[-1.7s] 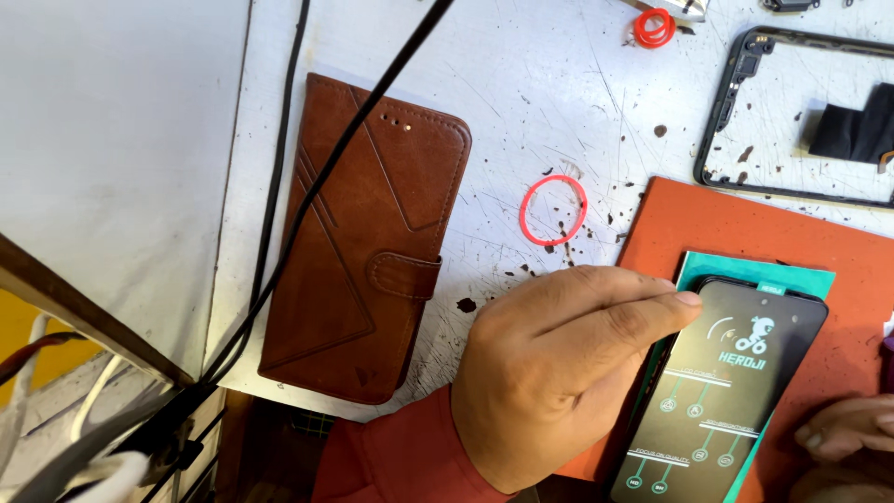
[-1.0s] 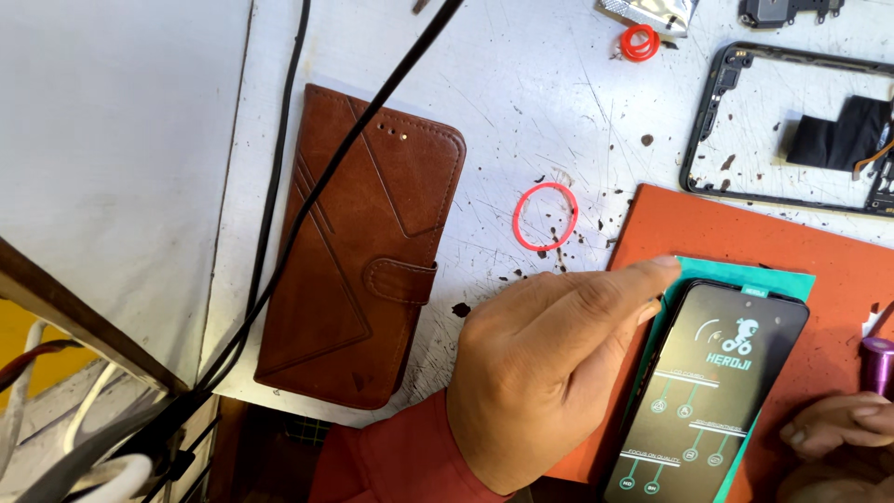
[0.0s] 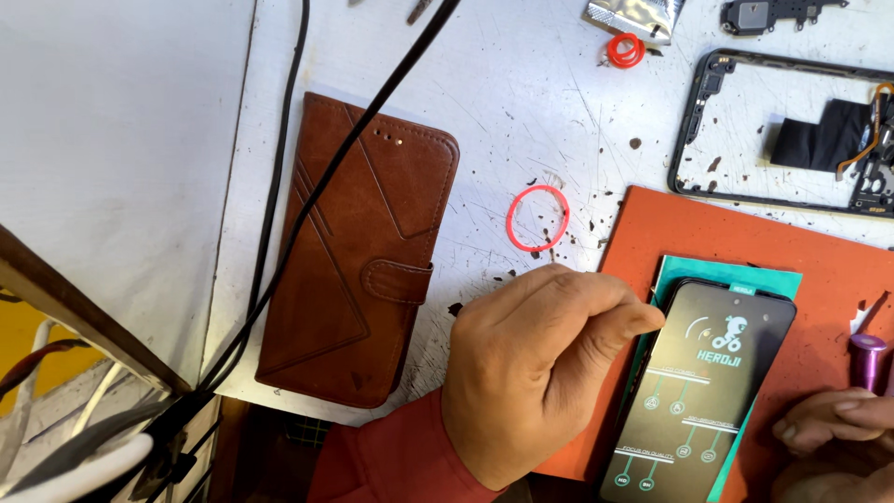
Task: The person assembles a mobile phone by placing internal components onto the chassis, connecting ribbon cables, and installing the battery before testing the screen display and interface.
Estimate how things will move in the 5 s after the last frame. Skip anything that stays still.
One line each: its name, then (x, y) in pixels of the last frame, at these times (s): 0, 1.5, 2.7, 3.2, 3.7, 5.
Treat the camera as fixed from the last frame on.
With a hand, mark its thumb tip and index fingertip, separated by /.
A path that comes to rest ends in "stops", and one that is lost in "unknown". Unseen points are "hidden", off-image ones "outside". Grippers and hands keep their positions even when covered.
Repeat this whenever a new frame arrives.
left hand: (649, 315)/(623, 307) (562, 257)/(564, 232) (601, 279)/(593, 261) (553, 261)/(546, 252) (559, 268)/(548, 254) (546, 307)/(553, 262)
right hand: (822, 427)/(831, 429) (852, 431)/(832, 432) unknown

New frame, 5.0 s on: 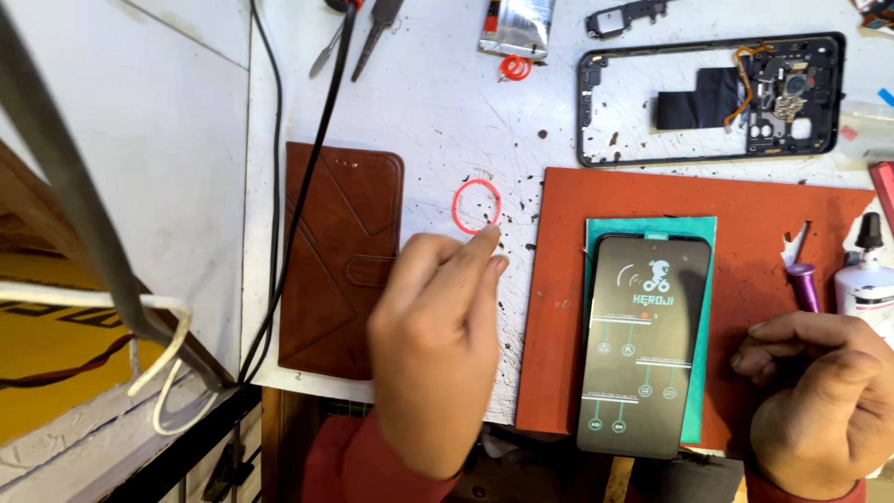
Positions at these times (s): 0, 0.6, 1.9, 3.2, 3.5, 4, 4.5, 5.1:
left hand: (493, 261)/(489, 225) (510, 409)/(498, 406) (508, 251)/(467, 172) (520, 252)/(519, 197) (524, 243)/(491, 195) (509, 255)/(520, 196) (505, 237)/(510, 166) (513, 240)/(518, 175)
right hand: (860, 367)/(769, 355) (876, 379)/(785, 357) (860, 375)/(772, 352) (858, 361)/(769, 353) (860, 365)/(770, 349) (854, 351)/(764, 348) (847, 344)/(763, 339) (843, 345)/(759, 336)

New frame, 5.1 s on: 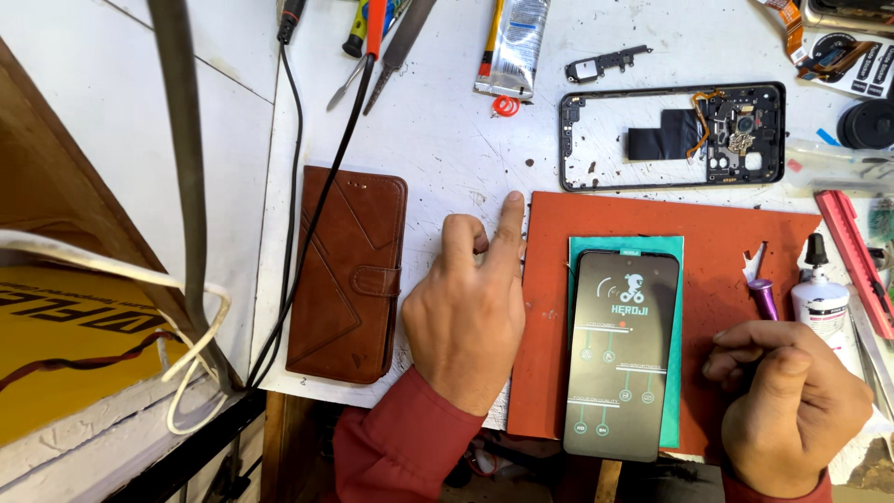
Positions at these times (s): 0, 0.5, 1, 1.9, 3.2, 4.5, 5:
left hand: (506, 257)/(510, 200) (495, 259)/(512, 225) (506, 266)/(515, 236) (512, 267)/(512, 265) (518, 262)/(496, 312) (514, 264)/(492, 318) (512, 266)/(492, 320)
right hand: (792, 344)/(728, 344) (797, 338)/(733, 339) (798, 338)/(733, 338) (799, 344)/(732, 346) (773, 425)/(759, 369) (690, 437)/(702, 395) (674, 368)/(676, 284)

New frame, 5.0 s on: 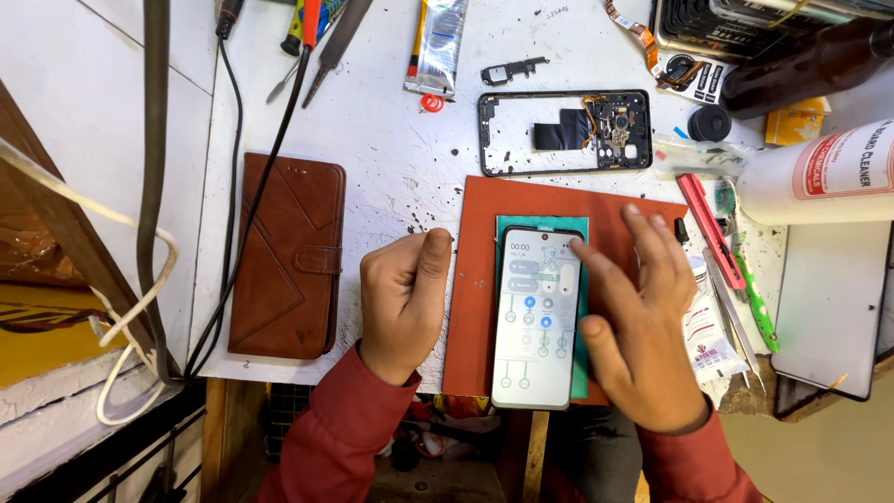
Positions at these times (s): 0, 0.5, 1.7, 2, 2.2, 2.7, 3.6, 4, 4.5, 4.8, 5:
right hand: (576, 318)/(578, 251) (523, 421)/(611, 326) (544, 433)/(553, 381) (600, 379)/(619, 353) (594, 397)/(609, 375) (596, 353)/(598, 311) (603, 360)/(610, 299) (548, 425)/(552, 376) (531, 429)/(541, 384) (560, 392)/(585, 387) (542, 400)/(594, 379)

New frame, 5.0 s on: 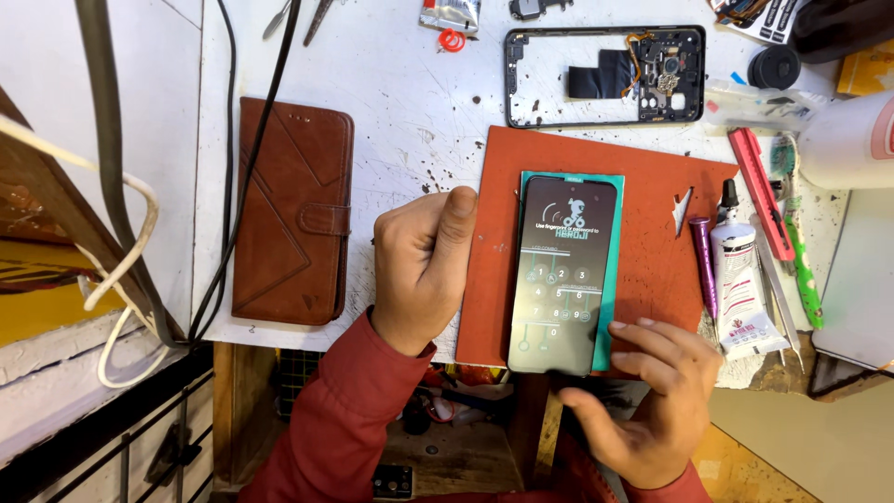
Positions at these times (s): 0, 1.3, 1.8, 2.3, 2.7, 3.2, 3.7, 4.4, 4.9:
left hand: (464, 193)/(444, 251) (515, 224)/(491, 269) (510, 220)/(468, 266) (507, 222)/(466, 274) (504, 186)/(476, 240) (494, 189)/(454, 243) (496, 201)/(452, 254) (502, 209)/(462, 258) (502, 206)/(460, 258)
right hand: (564, 378)/(623, 359) (548, 398)/(575, 358) (583, 384)/(604, 378) (544, 398)/(600, 330) (652, 283)/(667, 244) (588, 255)/(590, 248) (590, 306)/(596, 275) (562, 362)/(573, 267) (563, 365)/(574, 282)

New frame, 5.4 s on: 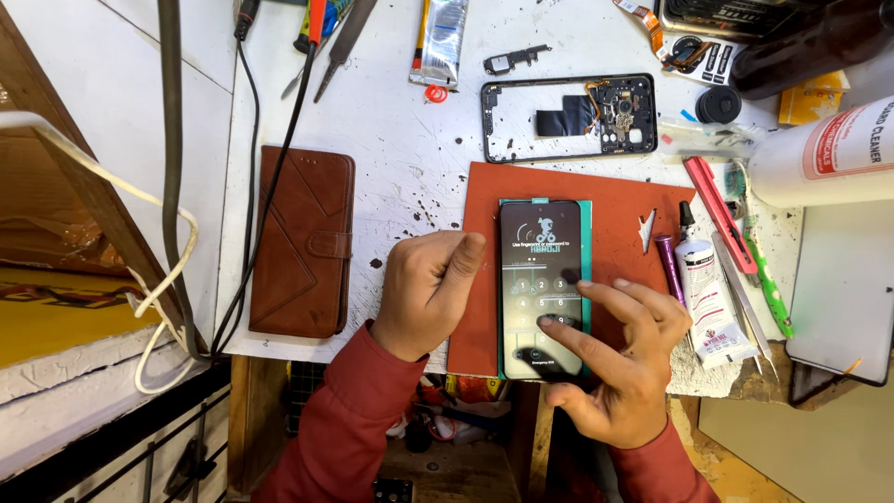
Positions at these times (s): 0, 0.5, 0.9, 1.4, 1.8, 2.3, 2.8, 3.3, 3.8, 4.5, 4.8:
black phone with yellow-green grid pattern: (304, 388) (304, 388) (304, 388) (304, 388) (304, 388) (304, 388) (304, 388) (304, 388) (304, 388) (378, 415) (501, 479)
left hand: (475, 238)/(448, 284) (476, 239)/(448, 285) (477, 239)/(451, 283) (475, 239)/(448, 288) (478, 238)/(450, 284) (401, 257)/(394, 294) (480, 221)/(445, 269) (445, 179)/(449, 249) (72, 376)/(150, 426) (218, 432)/(224, 434) (509, 500)/(500, 461)
right hand: (540, 391)/(551, 326) (548, 400)/(558, 322) (530, 379)/(551, 291) (568, 389)/(580, 311) (594, 395)/(597, 336) (498, 351)/(506, 351) (609, 382)/(603, 324) (665, 391)/(646, 317) (692, 325)/(668, 332) (569, 371)/(547, 356) (569, 438)/(571, 391)

